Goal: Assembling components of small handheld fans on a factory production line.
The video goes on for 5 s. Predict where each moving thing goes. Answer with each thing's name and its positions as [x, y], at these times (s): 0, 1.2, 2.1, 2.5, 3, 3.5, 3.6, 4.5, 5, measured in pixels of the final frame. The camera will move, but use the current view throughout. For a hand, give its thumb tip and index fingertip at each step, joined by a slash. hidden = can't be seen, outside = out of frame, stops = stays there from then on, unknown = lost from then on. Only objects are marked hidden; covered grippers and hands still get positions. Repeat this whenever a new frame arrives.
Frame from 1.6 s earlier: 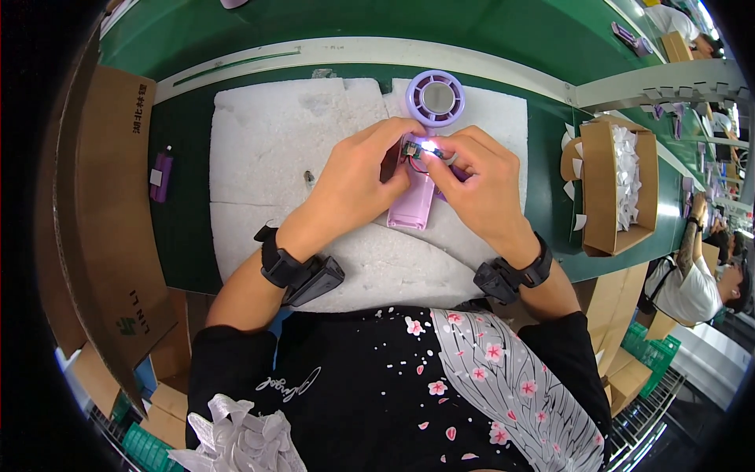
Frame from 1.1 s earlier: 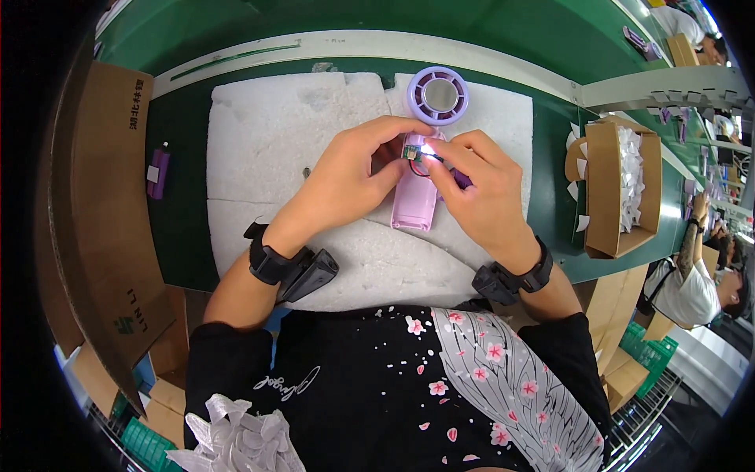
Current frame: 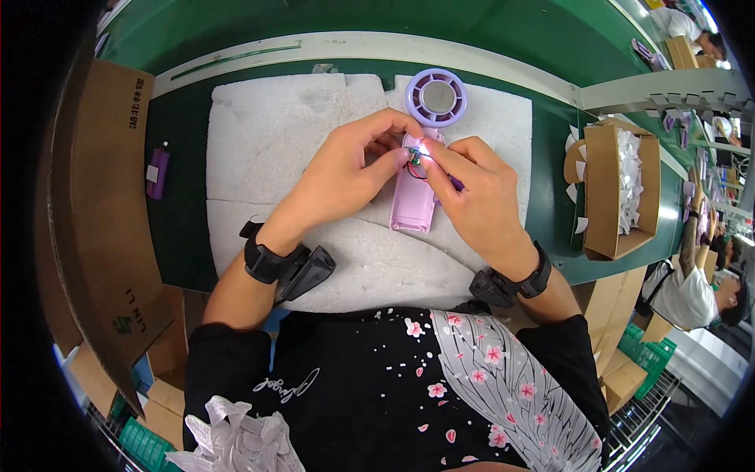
purple handheld fan with open handle: [425, 142] [414, 127] [415, 124] [415, 125] [415, 125] [420, 123] stops
purple battery pack: [453, 185] [464, 198] [486, 157] [484, 155] [433, 198] [427, 187] [427, 187] [428, 184] [425, 179]
small green circuit board: [416, 156] [411, 142] [415, 142] [417, 143] [421, 142] [426, 141] stops
right hand: [431, 168]/[431, 147] [465, 235]/[439, 172] [516, 185]/[451, 125] [532, 163]/[451, 120] [441, 235]/[426, 139] [433, 221]/[423, 171] [433, 223]/[424, 176] [433, 219]/[437, 191] [429, 213]/[442, 190]

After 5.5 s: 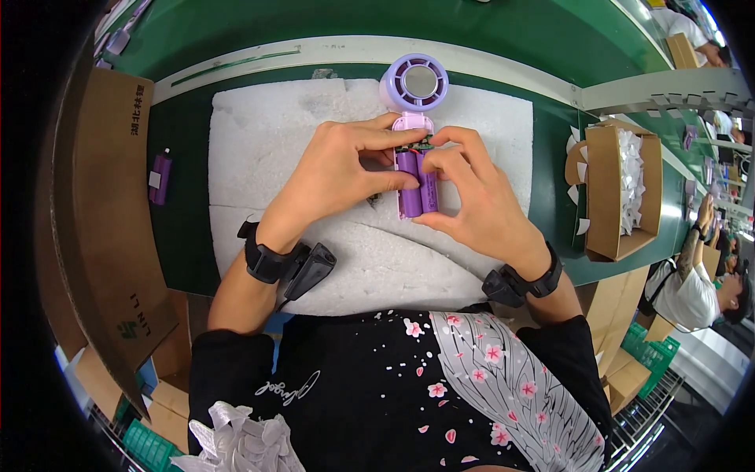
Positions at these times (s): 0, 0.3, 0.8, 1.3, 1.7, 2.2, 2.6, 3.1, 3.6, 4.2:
purple handheld fan with open handle: [414, 127] [412, 127] [413, 134] [435, 142] [430, 73] [501, 13] stops
purple battery pack: [418, 184] [417, 184] [419, 189] [436, 198] [431, 122] [486, 10] stops
small green circuit board: [418, 145] [407, 147] [409, 155] [437, 159] [434, 86] hidden hidden hidden hidden hidden
purple battery pack: [159, 178] [159, 178] [159, 178] [159, 178] [159, 178] [159, 167] [217, 158] [415, 134] [418, 116] [427, 129]
white adhesive backing paper: [155, 178] [155, 178] [155, 178] [155, 178] [155, 178] [236, 155] [314, 141] [404, 135] [413, 123] [416, 126]
left hand: [399, 187]/[419, 132] [402, 188]/[417, 133] [400, 189]/[416, 139] [427, 191]/[442, 143] [377, 129]/[374, 81] [168, 168]/[162, 138] [230, 132]/[230, 81] [429, 159]/[422, 110] [398, 130]/[416, 97] [396, 135]/[422, 104]
right hand: [422, 217]/[431, 172] [422, 214]/[420, 156] [410, 187]/[420, 158] [442, 193]/[444, 174] [445, 144]/[440, 100] outside outside/[522, 440] [436, 128]/[433, 110] [462, 120]/[458, 111] [465, 119]/[464, 116]

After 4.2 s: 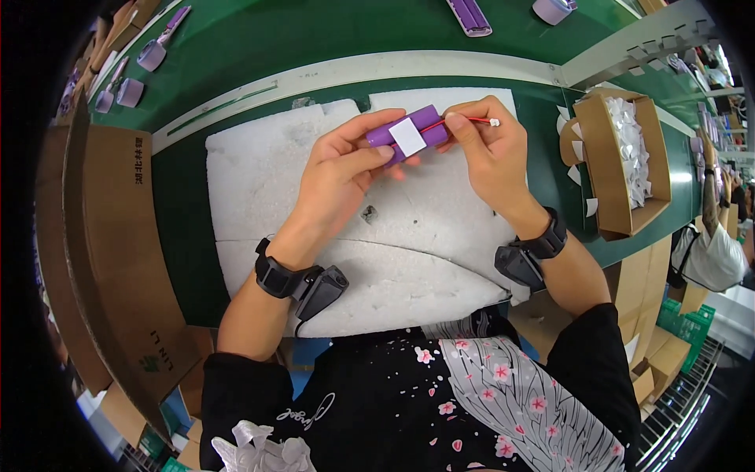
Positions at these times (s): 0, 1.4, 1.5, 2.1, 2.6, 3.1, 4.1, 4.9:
white adhesive backing paper: [407, 137] hidden hidden hidden hidden hidden hidden [422, 149]
left hand: [383, 148]/[404, 114] [411, 160]/[415, 111] [413, 161]/[417, 111] [417, 172]/[417, 117] [422, 178]/[414, 112] [420, 174]/[410, 111] [421, 172]/[415, 115] [405, 152]/[407, 105]
right hand: [448, 120]/[448, 117] [419, 155]/[428, 157] [423, 156]/[428, 163] [427, 159]/[425, 172] [423, 155]/[416, 164] [422, 157]/[421, 161] [428, 160]/[431, 168] [434, 156]/[432, 161]

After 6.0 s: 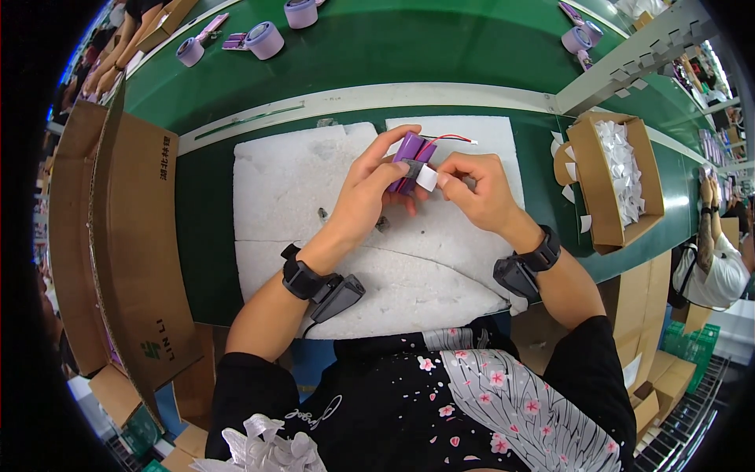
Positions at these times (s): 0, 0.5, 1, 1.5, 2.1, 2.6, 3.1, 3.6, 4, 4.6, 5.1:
purple battery pack: [409, 163] [414, 164] [389, 145] [389, 145] [411, 156] [434, 159] [460, 178] [452, 185] [463, 195] [469, 213] [467, 231]
white adhesive backing paper: [427, 177] [426, 180] [442, 151] hidden hidden hidden hidden hidden hidden hidden hidden
purple handheld fan with open handle: [198, 42] [198, 42] [198, 42] [198, 42] [198, 42] [198, 42] [244, 24] [263, 20] [429, 200] [425, 203] [393, 224]
small green circuit board: hidden hidden hidden hidden hidden hidden hidden hidden [400, 210] [393, 206] [417, 215]
left hand: [402, 167]/[417, 131] [408, 181]/[421, 132] [385, 165]/[394, 117] [385, 157]/[389, 124] [396, 166]/[406, 137] [400, 178]/[409, 143] [248, 39]/[222, 39] [266, 31]/[249, 18] [387, 165]/[418, 120] [409, 226]/[404, 204] [424, 232]/[426, 216]
right hand: [439, 179]/[440, 183] [433, 182]/[435, 183] [451, 157]/[448, 161] [442, 147]/[434, 120] [448, 144]/[437, 138] [459, 129]/[442, 130] [465, 126]/[441, 141] [457, 135]/[431, 148] [425, 166]/[435, 158] [424, 197]/[452, 185] [446, 226]/[444, 212]

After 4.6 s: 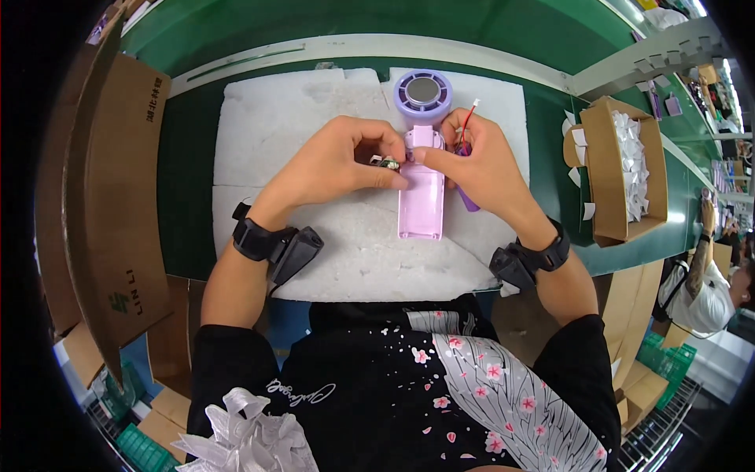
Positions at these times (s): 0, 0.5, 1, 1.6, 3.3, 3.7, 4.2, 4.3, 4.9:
purple battery pack: [466, 179] [462, 198] [456, 195] [413, 198] hidden hidden hidden hidden hidden
purple handheld fan with open handle: [422, 147] [389, 166] [389, 178] [421, 153] [438, 155] [445, 161] [439, 158] stops
small green circuit board: [385, 163] [409, 176] [414, 182] [384, 166] [383, 170] [389, 178] [388, 177] [386, 178] [387, 170]
left hand: [400, 185]/[397, 161] [415, 194]/[420, 178] [415, 201]/[422, 183] [365, 196]/[388, 190] [400, 195]/[390, 185] [400, 164]/[390, 180] [395, 158]/[394, 174] [394, 162]/[395, 172] [387, 177]/[398, 167]
right hand: [420, 157]/[452, 148] [440, 190]/[440, 174] [435, 190]/[439, 182] [397, 197]/[406, 191] [421, 182]/[406, 137] [416, 178]/[408, 154] [414, 175]/[413, 165] stops

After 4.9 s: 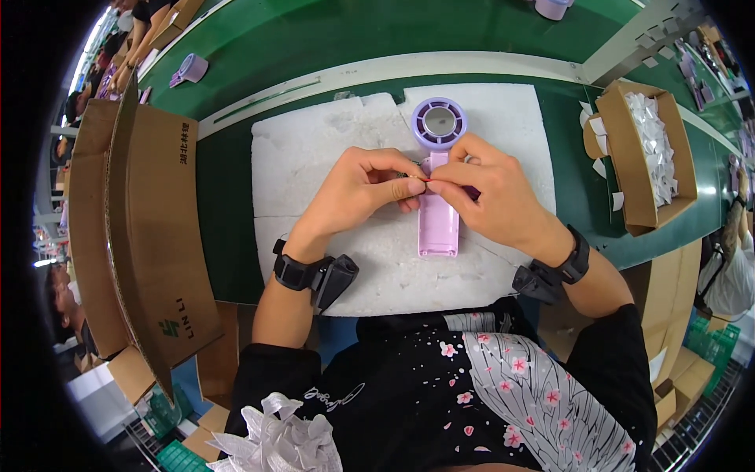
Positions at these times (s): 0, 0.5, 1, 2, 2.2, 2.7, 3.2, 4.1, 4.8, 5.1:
purple battery pack: hidden [475, 200] [475, 198] [476, 197] [473, 194] [481, 190] [482, 182] [479, 187] [487, 187] [484, 190]
small green circuit board: [413, 187] [414, 180] [417, 175] [426, 170] [429, 171] [440, 167] [447, 167] [448, 174] [446, 173] [443, 181]
left hand: [414, 193]/[424, 183] [412, 202]/[425, 170] [414, 200]/[421, 162] [417, 196]/[424, 166] [414, 193]/[431, 158] [421, 187]/[434, 157] [422, 184]/[432, 160] [422, 189]/[432, 167] [435, 195]/[438, 163] [436, 198]/[438, 164]
right hand: [439, 191]/[437, 182] [444, 197]/[441, 189] [444, 197]/[444, 190] [446, 196]/[447, 190] [443, 196]/[441, 182] [449, 184]/[446, 154] [447, 183]/[450, 152] [446, 188]/[443, 159] [454, 178]/[456, 160] [456, 185]/[457, 170]

